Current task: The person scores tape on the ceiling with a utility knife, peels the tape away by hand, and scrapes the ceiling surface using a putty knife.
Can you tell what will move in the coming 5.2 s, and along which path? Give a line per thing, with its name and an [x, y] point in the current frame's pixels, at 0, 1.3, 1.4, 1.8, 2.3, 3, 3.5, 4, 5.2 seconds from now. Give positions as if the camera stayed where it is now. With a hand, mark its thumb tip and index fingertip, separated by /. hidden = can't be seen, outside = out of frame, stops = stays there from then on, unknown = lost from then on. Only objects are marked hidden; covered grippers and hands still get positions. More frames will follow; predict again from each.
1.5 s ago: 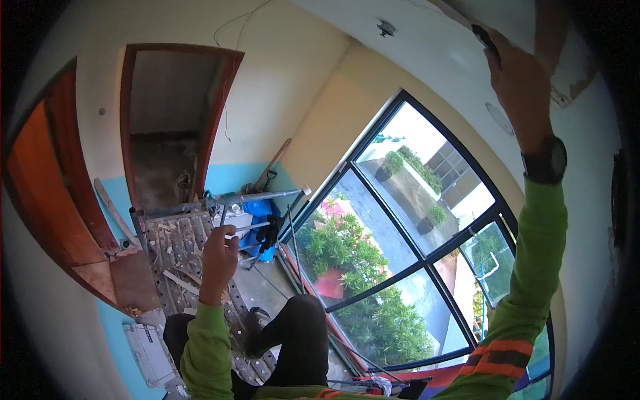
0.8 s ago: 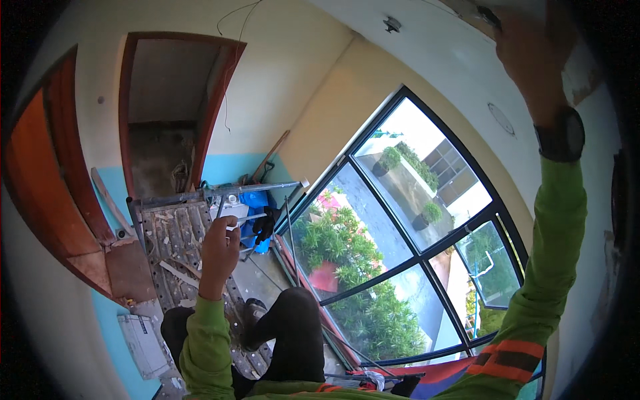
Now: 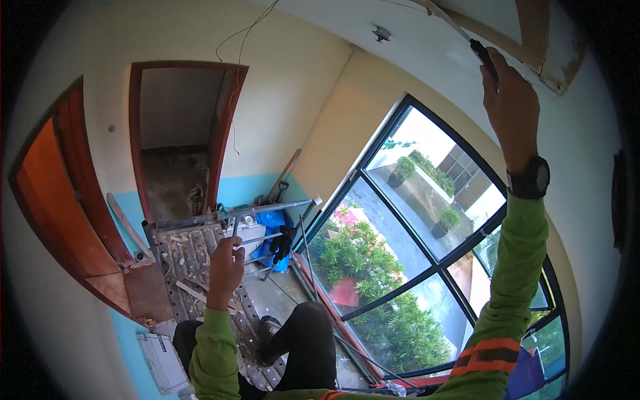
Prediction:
putty knife with black handle: [470, 42] [473, 47] [472, 46] [477, 47] [472, 39] [289, 195] [217, 258] [223, 257] [230, 251]
strip of brown paper tape: hidden hidden hidden hidden hidden [425, 4] outside [414, 1] [401, 6]
left hand: [242, 251]/[239, 242] [238, 253]/[236, 244] [238, 253]/[236, 244] [238, 254]/[236, 245] [234, 254]/[232, 245] [296, 121]/[295, 120] [420, 8]/[410, 8] [419, 9]/[414, 12] [393, 13]/[383, 15]
right hand: [485, 68]/[488, 51] [487, 75]/[489, 55] [486, 72]/[488, 54] [486, 68]/[488, 52] [487, 61]/[486, 39] [299, 213]/[300, 202] [211, 256]/[211, 250] [216, 259]/[216, 251] [228, 258]/[230, 251]

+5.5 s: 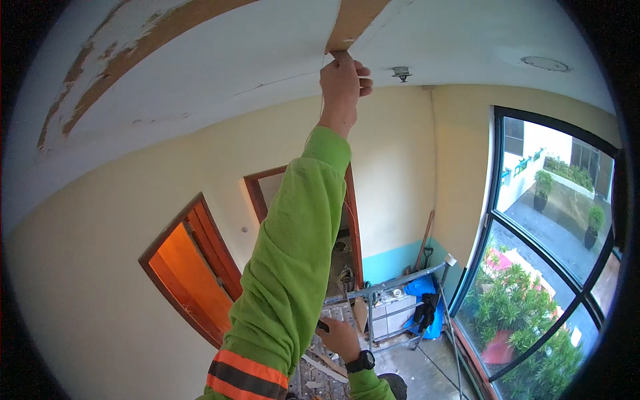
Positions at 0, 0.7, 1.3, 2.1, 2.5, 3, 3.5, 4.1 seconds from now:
putty knife with black handle: [322, 326] hidden hidden [317, 322] [319, 321] [407, 247] hidden hidden
strip of brown paper tape: [339, 56] [335, 91] [383, 176] hidden hidden hidden hidden hidden
left hand: [348, 52]/[358, 67] [343, 110]/[353, 118] [386, 193]/[391, 206] [372, 109]/[376, 69] [339, 62]/[354, 25] [254, 199]/[251, 155] [204, 283]/[210, 267] [214, 273]/[222, 263]

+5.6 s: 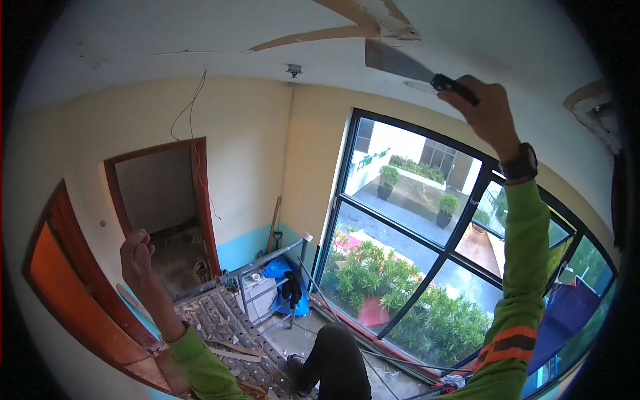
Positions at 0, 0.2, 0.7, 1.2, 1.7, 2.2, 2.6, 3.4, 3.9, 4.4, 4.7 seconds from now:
putty knife with black handle: [428, 77] [456, 84] [462, 66] [455, 28] [394, 14] [407, 19] [401, 21] [428, 22] [429, 31] [437, 25] [412, 27]
left hand: [138, 246]/[142, 236] [134, 248]/[137, 239] [123, 253]/[126, 243] [131, 246]/[136, 236] [132, 247]/[135, 239] [133, 245]/[139, 238] [135, 245]/[140, 238] [124, 249]/[130, 242] [131, 248]/[135, 241] [132, 248]/[135, 241] [139, 247]/[141, 242]
right hand: [447, 94]/[458, 89] [466, 102]/[472, 94] [478, 94]/[483, 75] [495, 62]/[485, 32] [438, 33]/outside [454, 31]/outside [444, 28]/outside [455, 39]/[475, 7] [460, 44]/[471, 6] [475, 49]/[500, 17] [470, 44]/outside

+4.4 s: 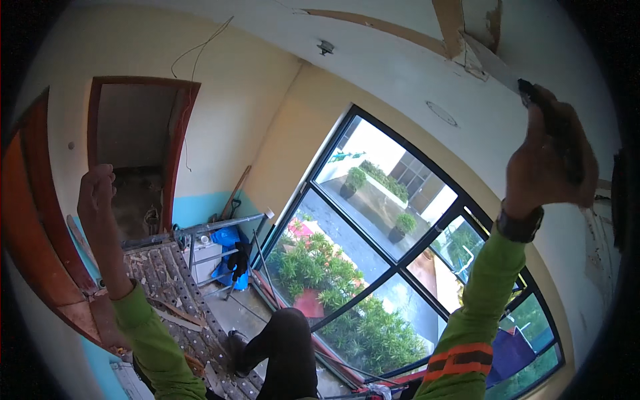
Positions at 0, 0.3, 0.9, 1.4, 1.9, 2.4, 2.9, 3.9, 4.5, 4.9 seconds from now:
putty knife with black handle: [517, 85] [500, 77] [518, 79] [513, 86] [517, 92] [529, 97] [521, 81] [477, 70] [499, 88] [506, 73]
left hand: [103, 176]/[107, 169] [110, 177]/[113, 171] [100, 179]/[103, 172] [111, 179]/[112, 172] [111, 181]/[112, 176] [108, 181]/[108, 175] [97, 181]/[100, 176] [100, 182]/[101, 178] [114, 183]/[112, 179] [112, 184]/[110, 179]
right hand: [534, 117]/[562, 108] [535, 113]/[558, 88] [533, 100]/[562, 97] [533, 127]/[554, 111] [540, 125]/[556, 106] [549, 141]/[571, 115] [526, 106]/[560, 93] [500, 98]/[510, 78] [503, 109]/[531, 97] [526, 108]/[560, 96]

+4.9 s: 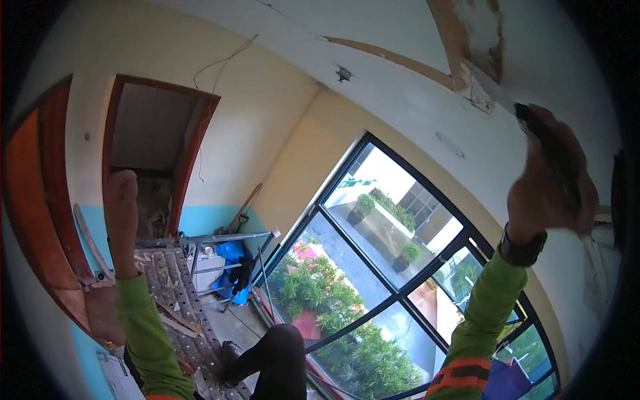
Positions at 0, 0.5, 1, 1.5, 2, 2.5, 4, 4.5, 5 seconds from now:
putty knife with black handle: [513, 108] [517, 114] [507, 104] [507, 107] [489, 108] [503, 108] [487, 97] [482, 113] [483, 103]
left hand: [130, 181]/[129, 175] [123, 177]/[122, 173] [122, 179]/[120, 174] [124, 179]/[121, 174] [123, 180]/[122, 175] [126, 181]/[125, 177] [119, 180]/[118, 177] [116, 182]/[115, 178] [124, 183]/[124, 181]
right hand: [530, 142]/[563, 129] [526, 136]/[562, 124] [530, 130]/[558, 123] [529, 132]/[550, 123] [512, 125]/[520, 113] [509, 118]/[524, 106] [496, 110]/[510, 96] [489, 125]/[496, 113] [486, 114]/[491, 99]

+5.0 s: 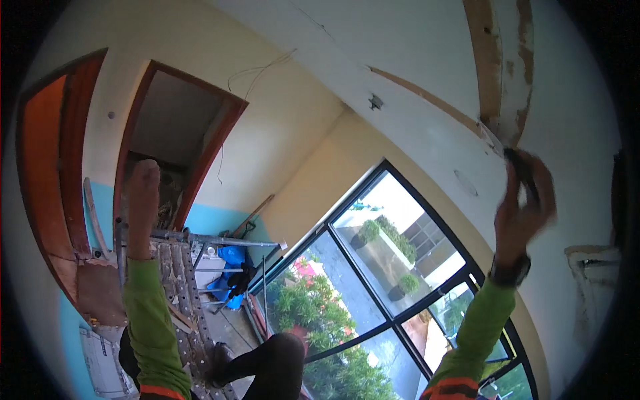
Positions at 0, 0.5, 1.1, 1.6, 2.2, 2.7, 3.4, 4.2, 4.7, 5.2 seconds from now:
putty knife with black handle: [504, 152] [364, 263] [184, 306] [170, 311] [173, 304] [197, 260] [231, 275] [217, 284] [215, 309] [201, 333]
left hand: [154, 169]/[153, 168] [164, 166]/[164, 164] [416, 140]/[451, 135] [416, 124]/[438, 128] [451, 124]/[478, 126] [401, 156]/[427, 144] [152, 347]/[132, 327] outside outside/[160, 399] [235, 242]/[260, 227]
right hand: [505, 162]/[511, 150] [363, 274]/[391, 265] [181, 301]/[191, 281] [163, 307]/[174, 281] [170, 296]/[181, 276] [217, 272]/[220, 272] [227, 283]/[228, 278] [228, 291]/[219, 295] [219, 323]/[213, 318] [194, 340]/[196, 331]

